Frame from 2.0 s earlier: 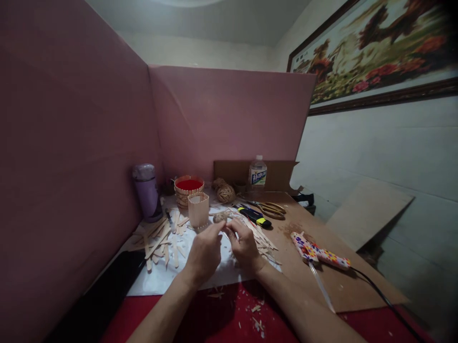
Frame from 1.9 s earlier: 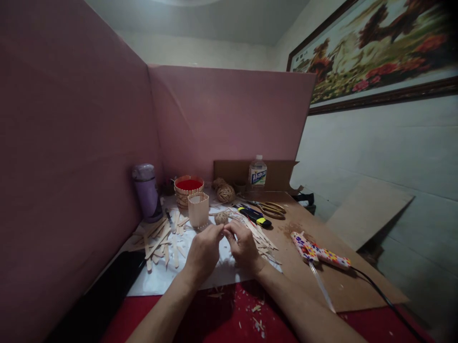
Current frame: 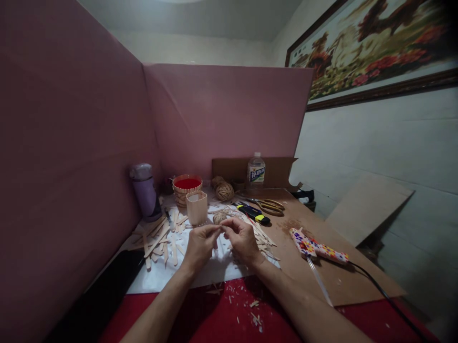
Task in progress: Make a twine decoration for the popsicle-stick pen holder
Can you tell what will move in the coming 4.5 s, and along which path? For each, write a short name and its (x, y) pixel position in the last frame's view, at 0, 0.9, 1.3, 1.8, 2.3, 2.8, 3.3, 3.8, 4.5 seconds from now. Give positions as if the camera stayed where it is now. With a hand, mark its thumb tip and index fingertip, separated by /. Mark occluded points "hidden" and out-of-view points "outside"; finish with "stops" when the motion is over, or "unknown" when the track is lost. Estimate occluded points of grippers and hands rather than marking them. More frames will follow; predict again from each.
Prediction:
length of jute twine: (220, 227) (214, 221) (203, 224) (198, 229) (216, 228) (217, 227) (215, 229) (215, 227) (214, 215)
left hand: (224, 228)/(225, 230) (216, 220)/(218, 220) (187, 209)/(186, 209) (172, 211)/(171, 211) (212, 230)/(216, 234) (214, 231)/(221, 229) (212, 232)/(217, 235) (210, 230)/(215, 231) (195, 220)/(200, 223)
right hand: (223, 225)/(221, 226) (208, 235)/(207, 231) (217, 225)/(214, 231) (222, 220)/(220, 227) (219, 226)/(220, 230) (220, 229)/(219, 232) (218, 230)/(214, 227) (221, 228)/(215, 226) (230, 211)/(228, 215)

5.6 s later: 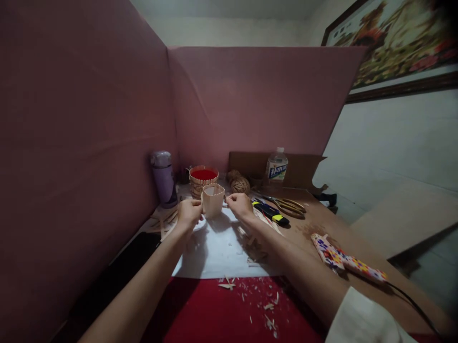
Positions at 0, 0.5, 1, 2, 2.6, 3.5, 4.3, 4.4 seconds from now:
length of jute twine: (213, 195) (213, 204) (212, 205) (205, 179) (231, 211) (234, 218) stops
right hand: (228, 199)/(226, 203) (219, 204)/(218, 207) (215, 205)/(216, 209) (223, 188)/(222, 191) (230, 220)/(227, 222) (241, 220)/(238, 222) stops

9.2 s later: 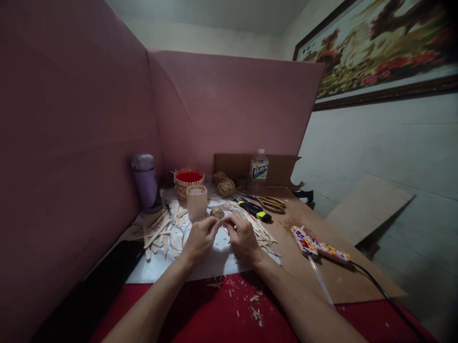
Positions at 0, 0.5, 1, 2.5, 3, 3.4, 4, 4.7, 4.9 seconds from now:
left hand: (221, 222)/(221, 231) (220, 222)/(220, 229) (220, 222)/(219, 230) (218, 219)/(218, 230) (218, 223)/(221, 221) (215, 223)/(217, 227) stops

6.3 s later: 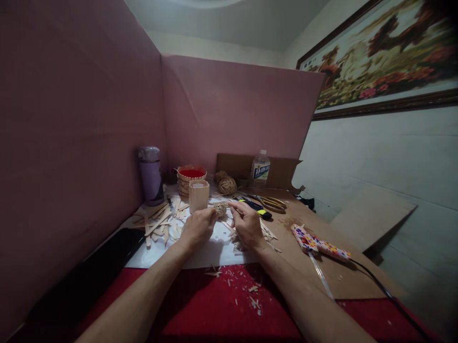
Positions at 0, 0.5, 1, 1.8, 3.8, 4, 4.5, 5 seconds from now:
length of jute twine: (223, 207) (220, 213) (222, 208) (213, 202) (214, 206) (218, 214) (218, 223) (205, 200)
left hand: (217, 214)/(216, 221) (218, 214)/(217, 221) (219, 214)/(218, 217) (174, 204)/(175, 198) (181, 200)/(179, 207) (196, 219)/(190, 222) (198, 237)/(194, 236) (165, 193)/(162, 188)
right hand: (230, 209)/(224, 206) (224, 216)/(218, 216) (229, 210)/(226, 214) (250, 202)/(247, 205) unknown

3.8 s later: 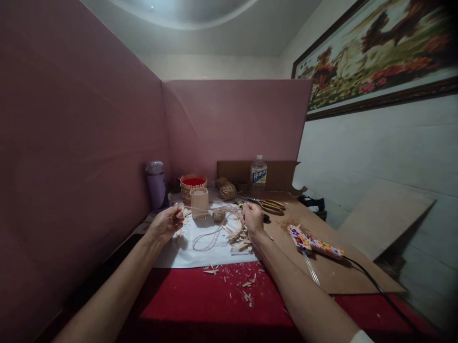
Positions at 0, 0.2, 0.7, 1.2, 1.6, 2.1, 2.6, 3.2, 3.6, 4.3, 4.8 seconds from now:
length of jute twine: (212, 211) (216, 218) (217, 226) (204, 206) (203, 205) (203, 202) (202, 201) (201, 204) (201, 212) (210, 217) (218, 203)
left hand: (183, 207)/(181, 213) (197, 223)/(191, 226) (199, 239)/(195, 239) (169, 201)/(166, 198) (168, 196)/(165, 193) (166, 194)/(165, 186) (165, 192)/(164, 187) (163, 195)/(163, 191) (168, 204)/(168, 198) (197, 203)/(200, 185) (212, 181)/(208, 169)

